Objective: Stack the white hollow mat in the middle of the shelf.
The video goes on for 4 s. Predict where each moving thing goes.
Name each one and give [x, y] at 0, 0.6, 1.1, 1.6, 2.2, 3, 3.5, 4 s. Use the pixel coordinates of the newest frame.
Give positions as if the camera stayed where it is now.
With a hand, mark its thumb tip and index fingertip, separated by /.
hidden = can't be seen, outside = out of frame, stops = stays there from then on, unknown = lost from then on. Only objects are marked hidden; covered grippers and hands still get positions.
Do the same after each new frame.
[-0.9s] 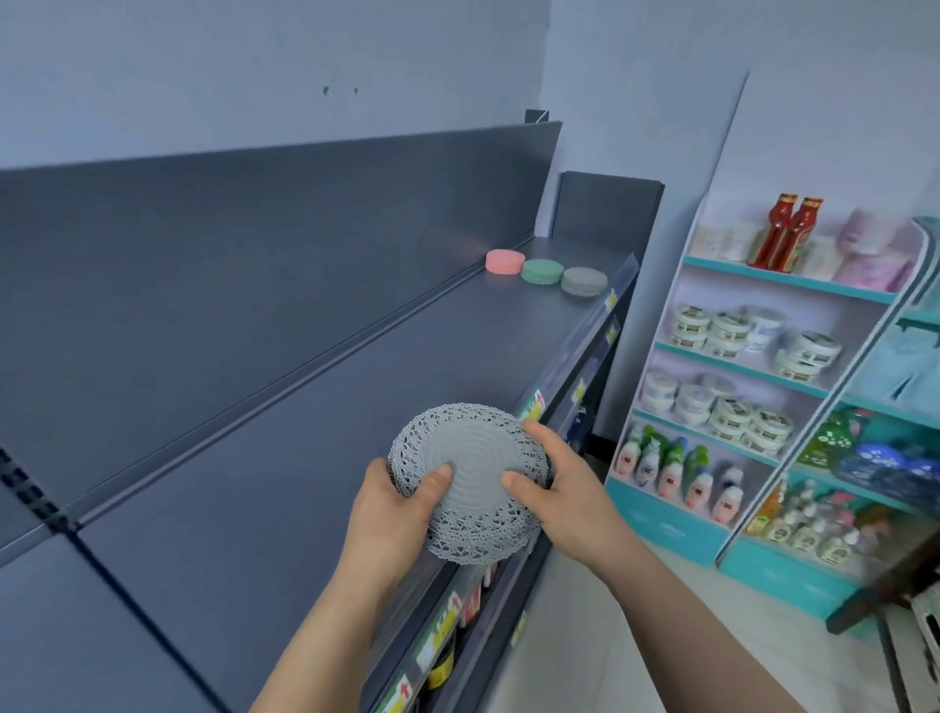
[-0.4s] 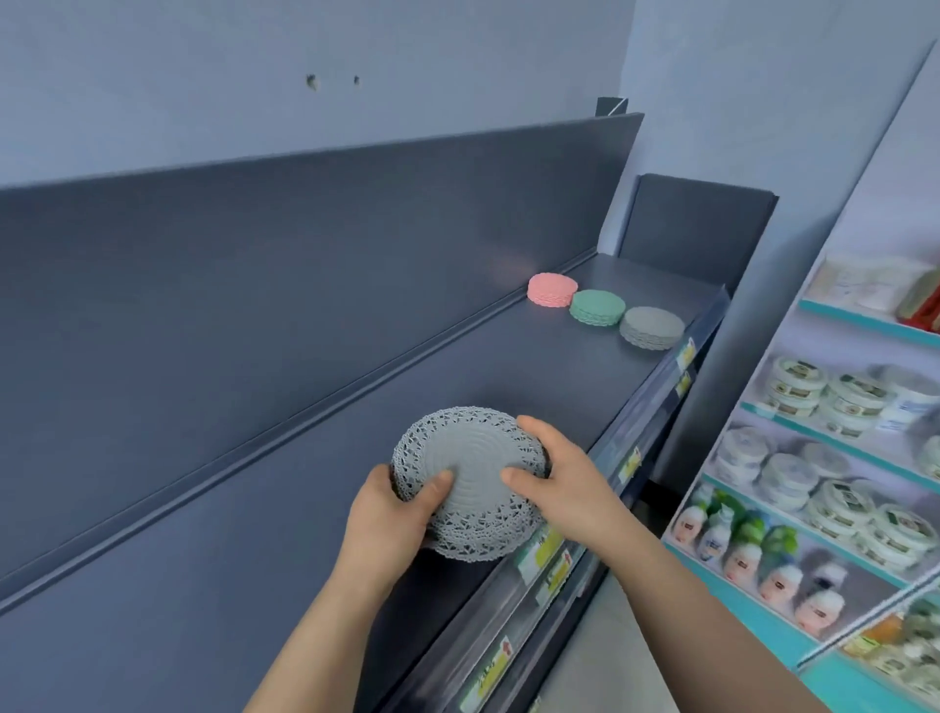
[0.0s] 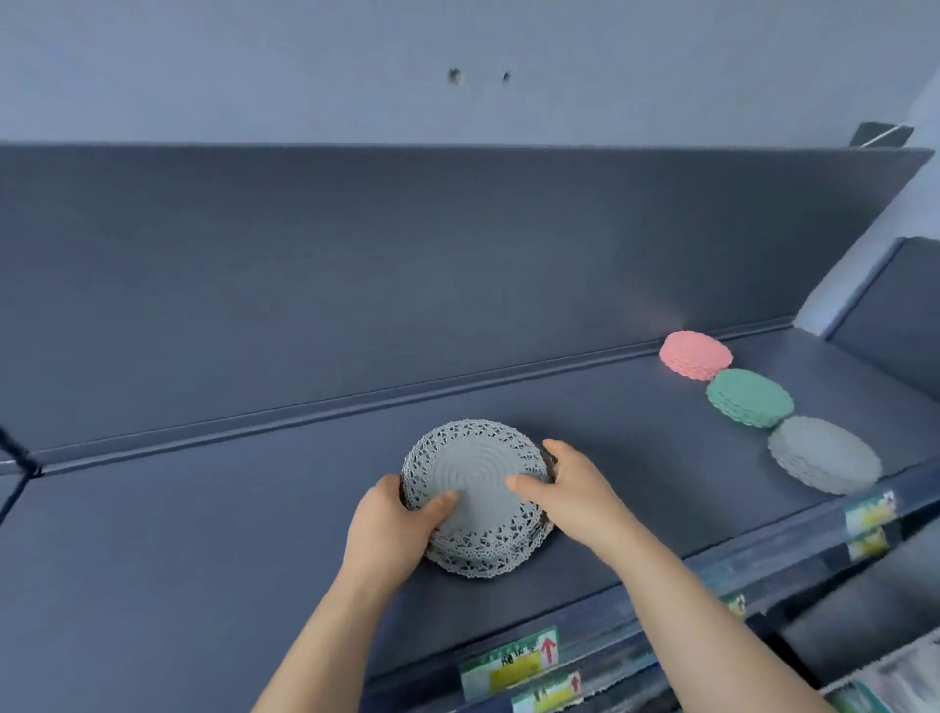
stack of gray-white lace-edged round mats: [476, 497] [473, 472] [472, 479] [475, 473] [499, 456] [486, 467] [466, 481] [469, 483]
left hand: [455, 486]/[428, 491] [457, 495]/[422, 442] [444, 511]/[419, 475] [436, 504]/[417, 484] [446, 478]/[441, 445] [453, 473]/[428, 456] [444, 465]/[412, 488] [420, 489]/[409, 487]
right hand: [511, 481]/[527, 455] [505, 473]/[510, 409] [496, 476]/[502, 419] [505, 474]/[504, 440] [543, 425]/[535, 415] [517, 471]/[520, 443] [496, 458]/[526, 465] [508, 467]/[507, 463]

